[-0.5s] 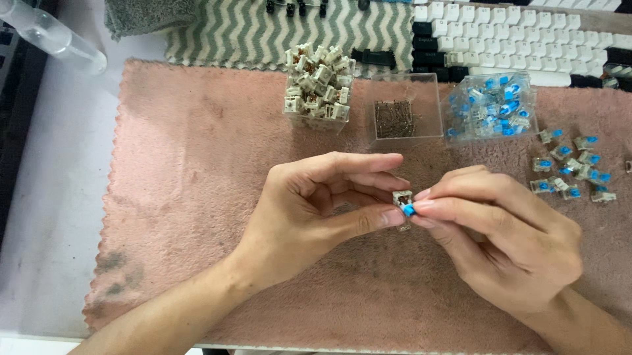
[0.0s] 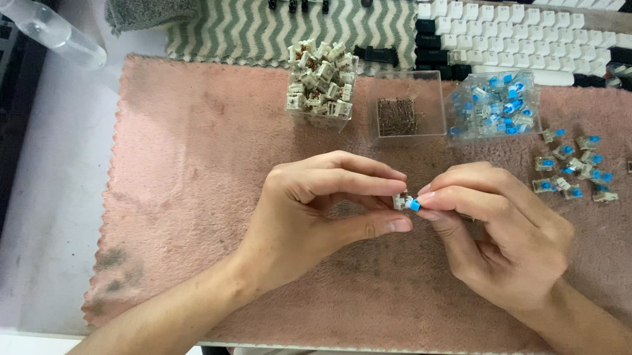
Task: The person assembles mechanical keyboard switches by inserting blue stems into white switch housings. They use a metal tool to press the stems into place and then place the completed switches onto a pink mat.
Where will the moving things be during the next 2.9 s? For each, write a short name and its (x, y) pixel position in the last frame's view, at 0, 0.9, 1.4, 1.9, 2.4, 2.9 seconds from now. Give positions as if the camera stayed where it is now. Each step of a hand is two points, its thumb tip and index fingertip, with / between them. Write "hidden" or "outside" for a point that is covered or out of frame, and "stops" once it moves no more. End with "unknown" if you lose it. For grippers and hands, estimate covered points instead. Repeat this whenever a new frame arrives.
left hand: (403, 231)/(401, 195) (404, 229)/(408, 206) (405, 236)/(409, 200) (405, 233)/(415, 198) stops
right hand: (432, 206)/(429, 198) (426, 214)/(424, 204) (420, 215)/(428, 202) (420, 219)/(431, 200) (418, 224)/(434, 206) (418, 224)/(434, 206)

